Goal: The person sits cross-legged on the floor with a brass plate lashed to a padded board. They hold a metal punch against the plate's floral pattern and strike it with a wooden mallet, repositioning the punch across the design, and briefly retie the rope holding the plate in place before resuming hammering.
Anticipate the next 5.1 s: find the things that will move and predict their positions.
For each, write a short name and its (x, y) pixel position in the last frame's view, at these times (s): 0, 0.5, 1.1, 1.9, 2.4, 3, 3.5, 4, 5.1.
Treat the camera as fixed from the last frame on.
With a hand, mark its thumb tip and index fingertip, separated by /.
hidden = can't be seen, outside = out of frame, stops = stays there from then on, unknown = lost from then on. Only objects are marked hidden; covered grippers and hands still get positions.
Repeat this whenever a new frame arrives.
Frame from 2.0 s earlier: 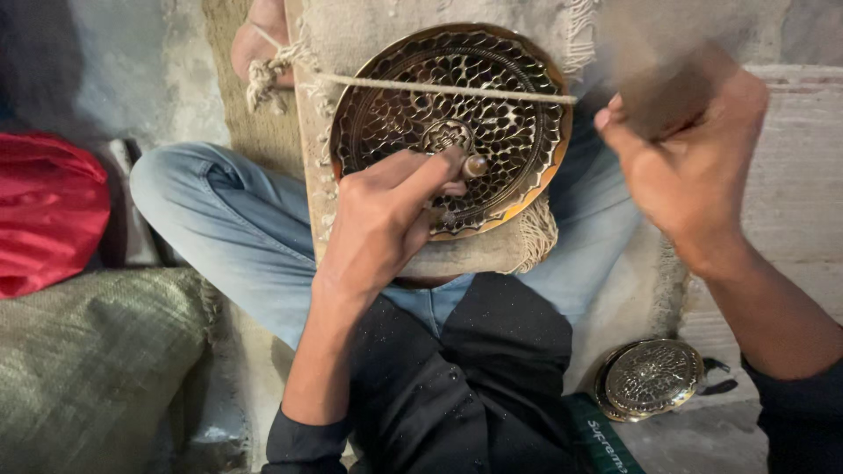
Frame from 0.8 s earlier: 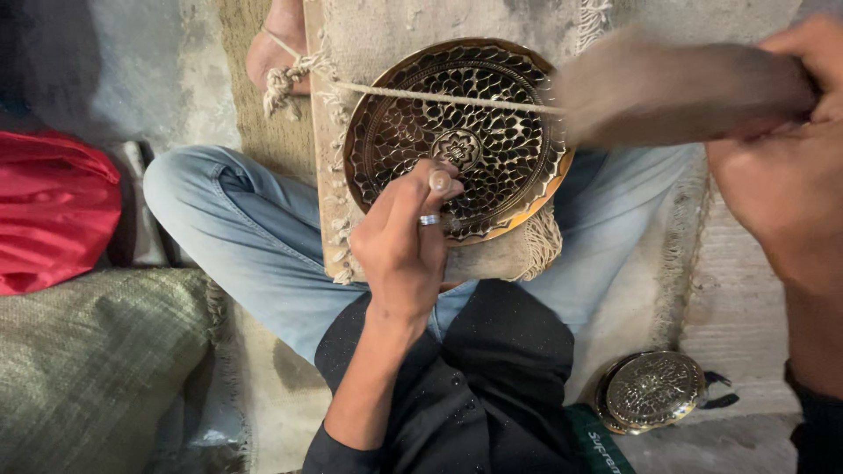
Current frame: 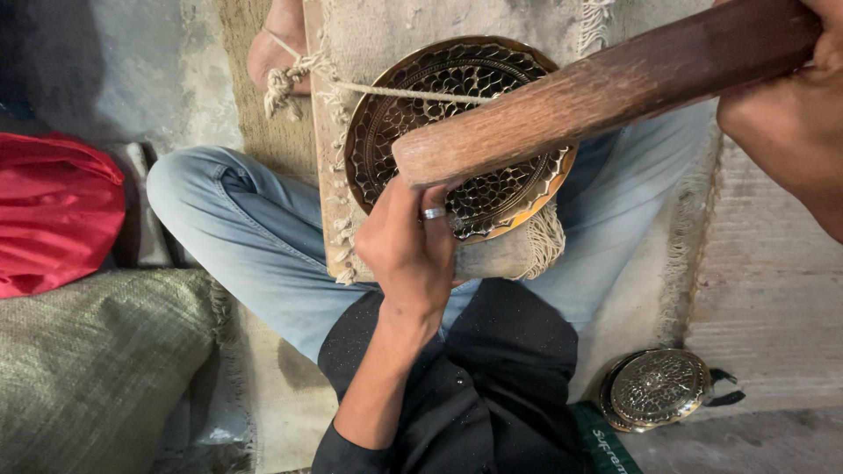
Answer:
wooden mallet: (606, 90) (605, 77) (583, 90) (574, 86) (573, 82) (572, 71) (554, 98) (579, 71) (617, 47)
metal punch: (435, 188) (439, 176) (435, 182) (439, 173) stops
left hand: (431, 182)/(432, 164) (424, 196)/(434, 161) (427, 182)/(427, 158) (424, 194)/(436, 161) (425, 189)/(439, 159) (419, 197)/(429, 169) (420, 195)/(429, 169) (421, 200)/(436, 168) (411, 207)/(425, 159)
right hand: (727, 84)/(703, 45) (725, 77)/(703, 43) (709, 77)/(677, 42) (708, 71)/(678, 42) (691, 84)/(652, 57) (668, 92)/(649, 67) (672, 89)/(660, 60) (690, 92)/(669, 74) (644, 88)/(661, 69)

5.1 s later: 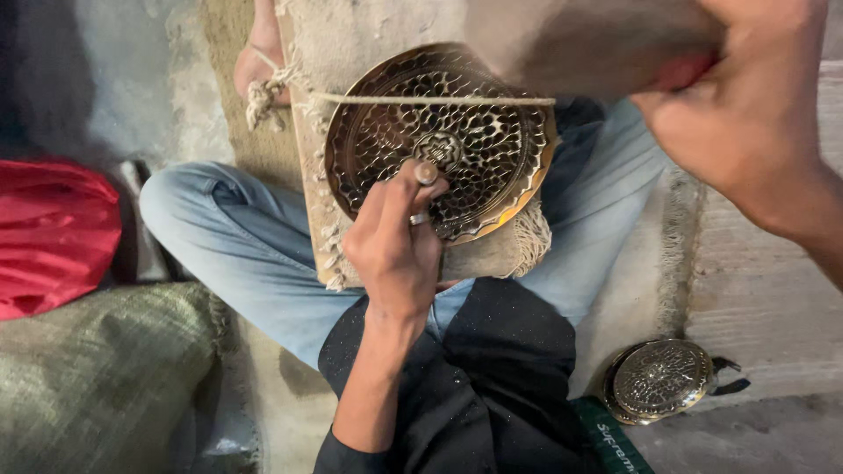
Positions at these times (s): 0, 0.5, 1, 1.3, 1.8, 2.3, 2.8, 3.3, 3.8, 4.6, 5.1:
wooden mallet: (599, 42) (542, 104) (532, 117) (577, 76) (637, 35) (584, 78) (533, 120) (544, 98) (547, 99) (538, 115) (573, 84)
left hand: (405, 211)/(416, 162) (411, 209)/(421, 168) (408, 216)/(421, 168) (407, 219)/(425, 174) (406, 222)/(423, 168) (407, 217)/(430, 175) (404, 208)/(423, 172) (405, 217)/(426, 170) (407, 224)/(428, 172) (404, 223)/(427, 179) (407, 223)/(429, 171)
right hand: (629, 81)/(644, 61) (628, 76)/(638, 62) (652, 88)/(645, 77) (648, 84)/(647, 69) (642, 83)/(633, 66) (620, 86)/(622, 76) (646, 81)/(656, 77) (660, 91)/(656, 70) (635, 88)/(645, 63) (646, 81)/(645, 64) (643, 99)/(641, 84)

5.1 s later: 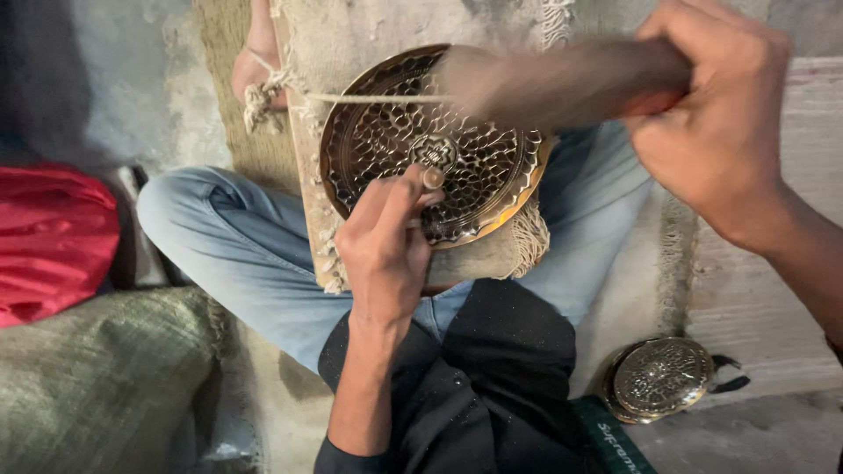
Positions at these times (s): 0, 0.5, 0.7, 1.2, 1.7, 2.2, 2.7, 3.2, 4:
wooden mallet: (569, 84) (545, 103) (566, 84) (535, 128) (682, 52) (540, 112) (540, 105) (563, 101) (743, 71)
metal punch: (432, 179) (434, 181) (436, 181) (427, 196) (431, 182) (431, 183) (434, 182) (437, 181) (416, 191)
right hand: (639, 99)/(637, 83) (637, 98)/(637, 81) (629, 97)/(631, 83) (624, 100)/(638, 81) (651, 93)/(653, 83) (634, 114)/(628, 91) (625, 119)/(617, 92) (634, 113)/(631, 97) (674, 106)/(705, 13)

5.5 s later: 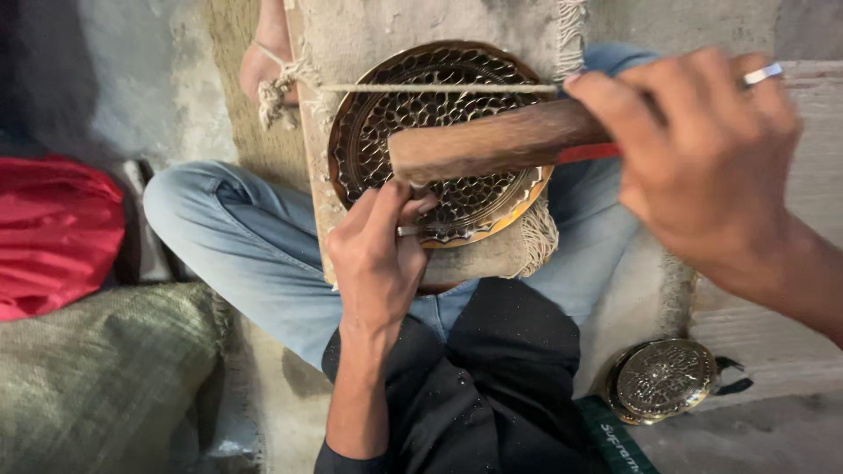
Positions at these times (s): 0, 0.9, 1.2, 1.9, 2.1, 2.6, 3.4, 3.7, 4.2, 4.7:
wooden mallet: (520, 138) (507, 139) (527, 120) (759, 183) (736, 239) (642, 136) (677, 81) (599, 127) (607, 126) (613, 127)
metal punch: (411, 191) (409, 199) (411, 190) (447, 151) (444, 149) (465, 159) (465, 163) stops
left hand: (401, 212)/(411, 177) (400, 225)/(410, 190) (402, 227)/(411, 183) (440, 184)/(440, 144) (435, 182)/(445, 144) (428, 201)/(451, 146) (428, 208)/(453, 151) stops
right hand: (628, 127)/(585, 87) (620, 132)/(590, 57) (642, 158)/(592, 89) (649, 209)/(688, 174) (620, 246)/(662, 209) (689, 166)/(737, 125) (712, 149)/(728, 88) (726, 142)/(713, 89) (720, 146)/(726, 111) (721, 147)/(727, 93)

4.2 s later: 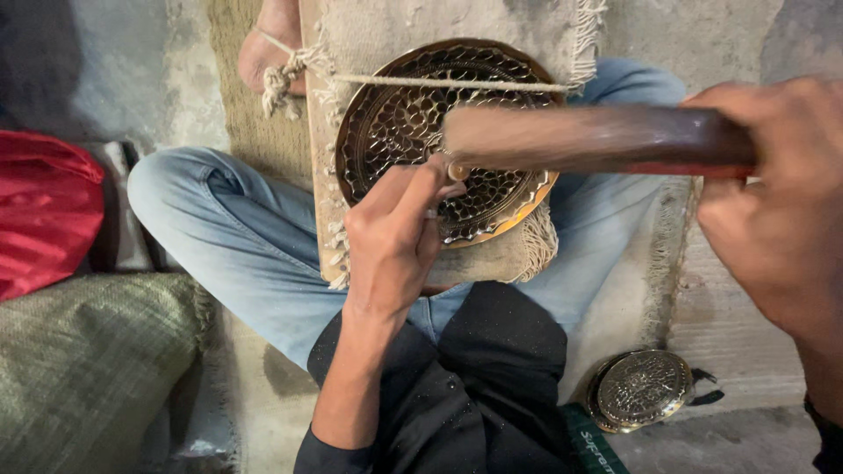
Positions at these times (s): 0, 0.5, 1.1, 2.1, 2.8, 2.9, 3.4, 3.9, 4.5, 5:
wooden mallet: (599, 140) (606, 141) (719, 114) (780, 210) (680, 133) (648, 118) (612, 104) (741, 54) (715, 62) (709, 70)
metal punch: (456, 171) (454, 169) (456, 167) (369, 164) (470, 159) (470, 156) (468, 151) (468, 149) (469, 164) (472, 159)
left hand: (421, 208)/(448, 160) (419, 210)/(445, 158) (419, 206)/(447, 160) (407, 169)/(388, 145) (427, 191)/(462, 145) (425, 190)/(462, 145) (421, 189)/(454, 151) (419, 191)/(460, 142) (420, 190)/(459, 148) (420, 189)/(451, 156)
right hand: (705, 166)/(713, 133) (706, 167)/(715, 115) (693, 165)/(701, 131) (699, 202)/(747, 176) (675, 176)/(715, 141) (704, 143)/(734, 98) (687, 115)/(670, 76) (646, 98)/(665, 53) (662, 123)/(721, 49) (669, 130)/(639, 75)

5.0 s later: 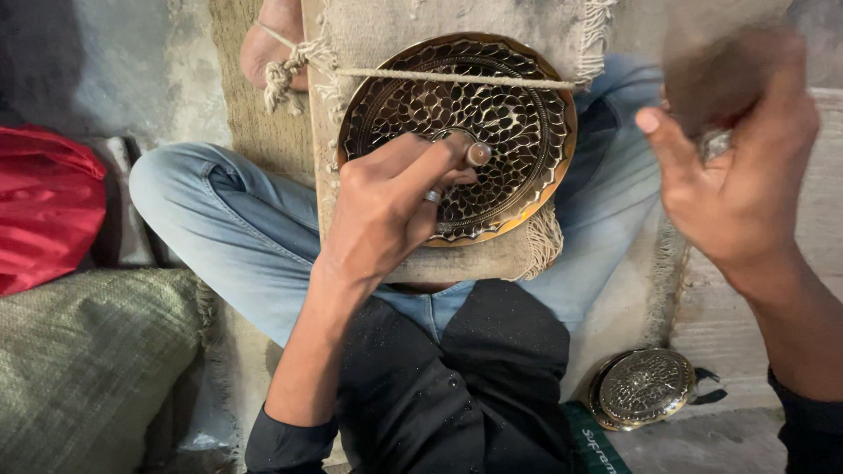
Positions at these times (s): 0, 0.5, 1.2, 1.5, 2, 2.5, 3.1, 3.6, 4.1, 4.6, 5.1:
wooden mallet: (718, 66) (614, 115) (659, 123) (736, 226) (669, 146) (715, 88) (673, 130) (736, 253) (653, 152) (597, 139) (614, 137)
metal punch: (476, 155) (475, 160) (435, 182) (466, 143) (478, 154) (473, 154) (472, 157) (479, 163) (501, 174) (489, 174) (498, 173)
left hand: (423, 185)/(454, 153) (422, 193)/(453, 158) (438, 168)/(453, 151) (421, 180)/(463, 134) (422, 184)/(461, 137) (416, 186)/(455, 138) (417, 177)/(454, 136) (451, 199)/(483, 149) (447, 208)/(489, 160) (444, 205)/(486, 160) (446, 203)/(481, 169)
right hand: (676, 127)/(646, 70) (642, 134)/(661, 72) (638, 163)/(691, 114) (627, 227)/(667, 194) (662, 181)/(742, 136) (659, 159)/(727, 107) (683, 181)/(674, 117) (626, 233)/(665, 212) (690, 175)/(710, 122) (701, 151)/(679, 100) (684, 164)/(656, 112)

